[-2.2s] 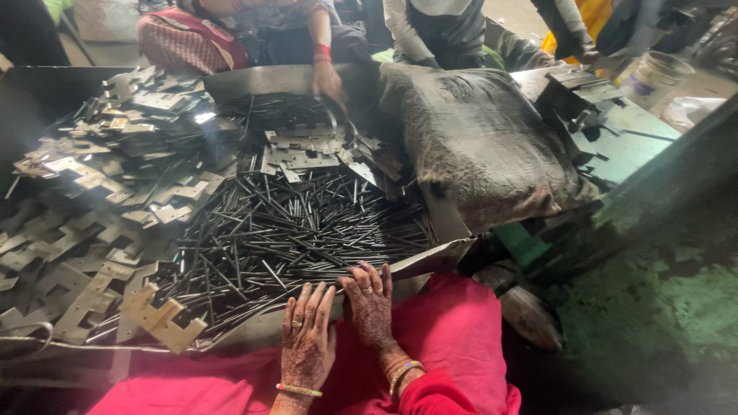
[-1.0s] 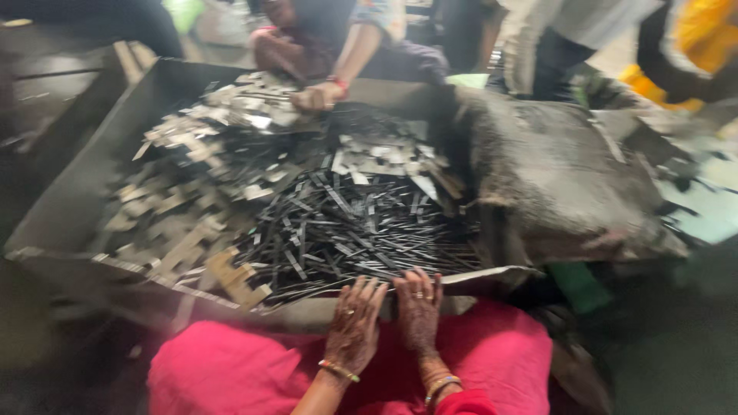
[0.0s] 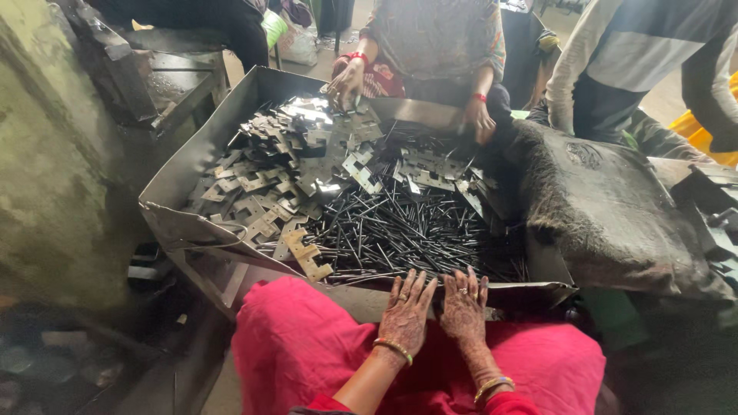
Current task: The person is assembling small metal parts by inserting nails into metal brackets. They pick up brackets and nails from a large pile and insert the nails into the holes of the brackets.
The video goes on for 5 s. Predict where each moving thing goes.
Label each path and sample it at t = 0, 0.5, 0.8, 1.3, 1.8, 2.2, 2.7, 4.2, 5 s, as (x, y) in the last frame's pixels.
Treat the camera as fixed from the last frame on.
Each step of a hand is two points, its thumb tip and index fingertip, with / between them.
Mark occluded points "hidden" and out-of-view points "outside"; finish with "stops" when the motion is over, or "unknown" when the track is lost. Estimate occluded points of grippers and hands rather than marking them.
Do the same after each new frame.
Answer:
brass-tinted notched hinge leaf: (306, 254) (306, 254) (306, 254) (330, 255) (528, 240) (546, 258) (548, 259) (546, 260) (556, 260)
left hand: (419, 309)/(433, 275) (423, 305)/(423, 279) (350, 250)/(347, 248) (338, 235)/(331, 228) (451, 252)/(441, 246) (500, 225)/(502, 208) (500, 232)/(494, 222) (450, 207)/(446, 205) (477, 247)/(477, 249)
right hand: (446, 299)/(447, 272) (440, 299)/(441, 274) (441, 311)/(440, 281) (380, 284)/(391, 253) (517, 253)/(526, 240) (536, 257)/(548, 248) (535, 256)/(546, 249) (533, 256)/(544, 249) (542, 260)/(551, 250)

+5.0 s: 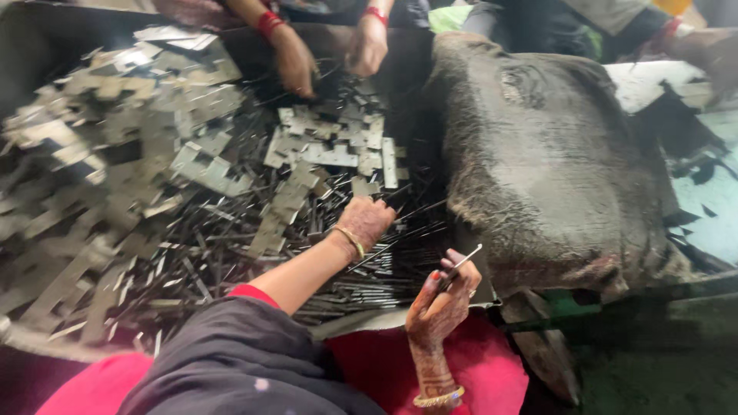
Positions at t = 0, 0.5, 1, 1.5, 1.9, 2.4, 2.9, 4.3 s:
brass-tinted notched hinge leaf: (458, 265) (383, 241) (346, 239) (376, 270) (347, 280) (340, 278) (347, 272) (513, 154)
shiny steel hinge leaf: hidden hidden hidden hidden hidden (272, 243) (281, 243) (514, 156)
notched steel hinge leaf: (212, 167) (212, 167) (212, 167) (212, 167) (212, 167) (212, 167) (212, 167) (214, 148)
left hand: (381, 220)/(382, 220) (248, 217)/(226, 206) (142, 248)/(130, 239) (232, 196)/(234, 191) (262, 188)/(255, 185) (257, 237)/(261, 227) (274, 240)/(269, 236) (232, 158)/(231, 150)
right hand: (437, 271)/(452, 250) (390, 247)/(383, 241) (362, 244)/(358, 241) (369, 253)/(354, 251) (342, 262)/(339, 260) (344, 258)/(335, 253) (338, 260)/(338, 248) (516, 173)/(539, 157)

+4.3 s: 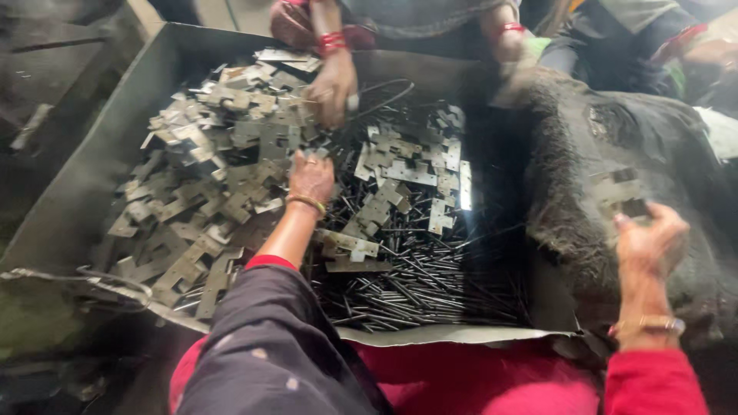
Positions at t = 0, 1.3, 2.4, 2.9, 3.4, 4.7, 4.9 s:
notched steel hinge leaf: (314, 156) hidden (417, 250) (405, 258) (538, 218) (633, 221) (633, 221)
small steel hinge leaf: hidden (400, 254) (447, 269) (423, 242) (547, 219) (637, 222) (637, 222)
notched steel hinge leaf: hidden hidden hidden hidden hidden (408, 239) (437, 216)
left hand: (326, 166)/(325, 158) (326, 233)/(324, 233) (420, 227)/(416, 209) (404, 269)/(401, 257) (292, 204)/(265, 195) (371, 208)/(363, 204) (373, 214)/(362, 210)
right hand: (618, 214)/(647, 201) (419, 266)/(419, 265) (444, 250)/(433, 247) (419, 240)/(416, 229) (547, 246)/(558, 237) (418, 238)/(416, 235) (425, 232)/(427, 228)

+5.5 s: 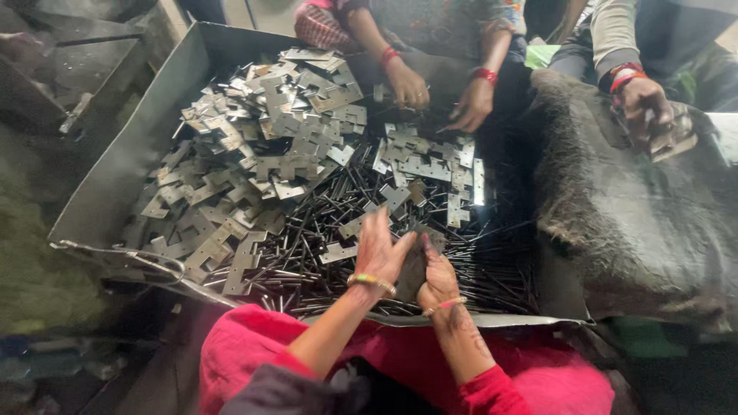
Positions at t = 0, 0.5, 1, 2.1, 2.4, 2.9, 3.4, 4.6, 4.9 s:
notched steel hinge leaf: (413, 263) (419, 244) (430, 251) (639, 217) (639, 217) (639, 217) (639, 217) hidden hidden
notched steel hinge leaf: hidden hidden hidden hidden hidden (501, 220) (494, 265) (639, 215) (647, 232)
notched steel hinge leaf: hidden hidden hidden hidden (345, 168) (345, 168) (345, 168) (351, 171) (415, 204)
left hand: (418, 238)/(402, 211) (417, 259)/(405, 238) (426, 273)/(419, 245) (365, 175)/(366, 178) (381, 208)/(370, 198) (454, 211)/(455, 212) (474, 231)/(472, 219) (349, 170)/(348, 162) (419, 196)/(418, 204)
right hand: (428, 234)/(415, 235) (433, 227)/(410, 225) (444, 237)/(433, 235) (458, 228)/(465, 202) (456, 206)/(440, 204) (507, 224)/(521, 236) (501, 249)/(494, 241) (623, 224)/(649, 219) (576, 219)/(552, 217)

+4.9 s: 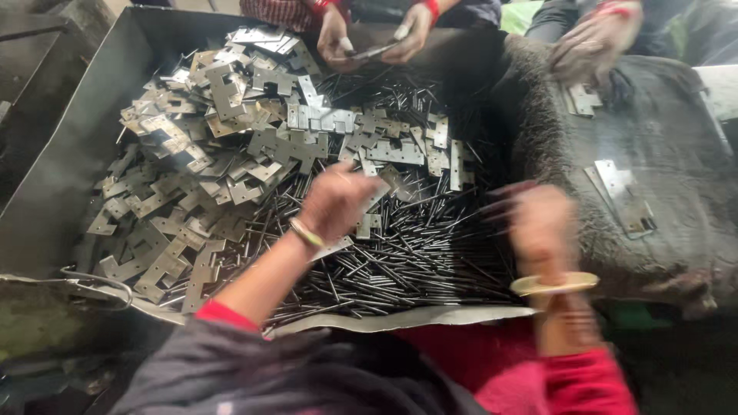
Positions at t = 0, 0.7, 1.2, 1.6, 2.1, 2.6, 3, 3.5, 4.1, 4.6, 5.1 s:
notched steel hinge leaf: (371, 194) (409, 198) (407, 251) (402, 254) (376, 238) (513, 215) (630, 195) stops
small steel hinge leaf: hidden (377, 183) (334, 236) (390, 252) (371, 238) (517, 215) (636, 195) stops
notched steel hinge leaf: hidden hidden hidden hidden hidden (258, 160) (308, 219) (405, 200) (414, 249) (411, 239) (384, 260)
left hand: (373, 186)/(374, 193) (367, 179)/(366, 177) (323, 247)/(333, 234) (379, 266)/(375, 249) (363, 246)/(365, 234) (263, 153)/(261, 163) (353, 198)/(356, 217) (375, 182)/(371, 180) (330, 167)/(328, 160) (406, 215)/(405, 196) (372, 262)/(370, 261)
right hand: (545, 192)/(521, 192) (414, 187)/(419, 188) (405, 237)/(400, 233) (433, 235)/(395, 230) (388, 238)/(398, 211) unknown

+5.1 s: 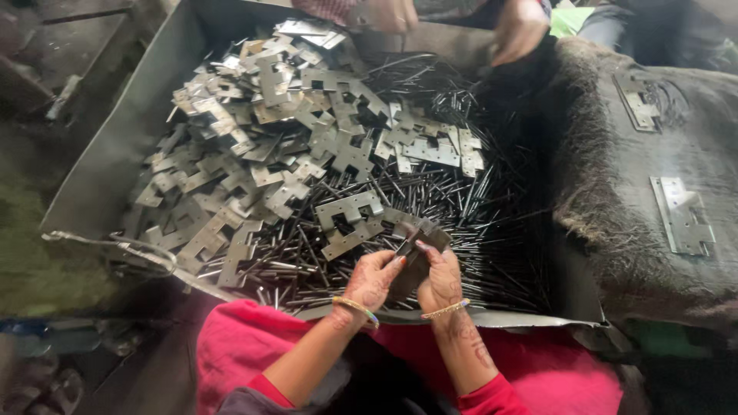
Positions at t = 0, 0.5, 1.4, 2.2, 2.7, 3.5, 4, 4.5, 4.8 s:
notched steel hinge leaf: (413, 256) (488, 268) (728, 210) (728, 210) hidden hidden hidden hidden hidden
notched steel hinge leaf: (349, 211) (364, 210) (421, 270) (507, 171) (463, 273) (402, 251) (468, 252) (586, 237) (679, 225)
notched steel hinge leaf: hidden hidden hidden hidden hidden hidden hidden (285, 203) (382, 261)
left hand: (401, 257)/(399, 256) (361, 225)/(355, 213) (408, 258)/(404, 243) (404, 220)/(410, 207) (377, 230)/(367, 224) (394, 260)/(379, 247) (331, 209)/(310, 195) (286, 201)/(281, 190) (358, 258)/(365, 248)
right hand: (424, 240)/(429, 223) (500, 285)/(508, 272) (431, 238)/(418, 238) (506, 156)/(497, 161) (469, 246)/(455, 240) (406, 238)/(400, 230) (483, 264)/(488, 252) unknown

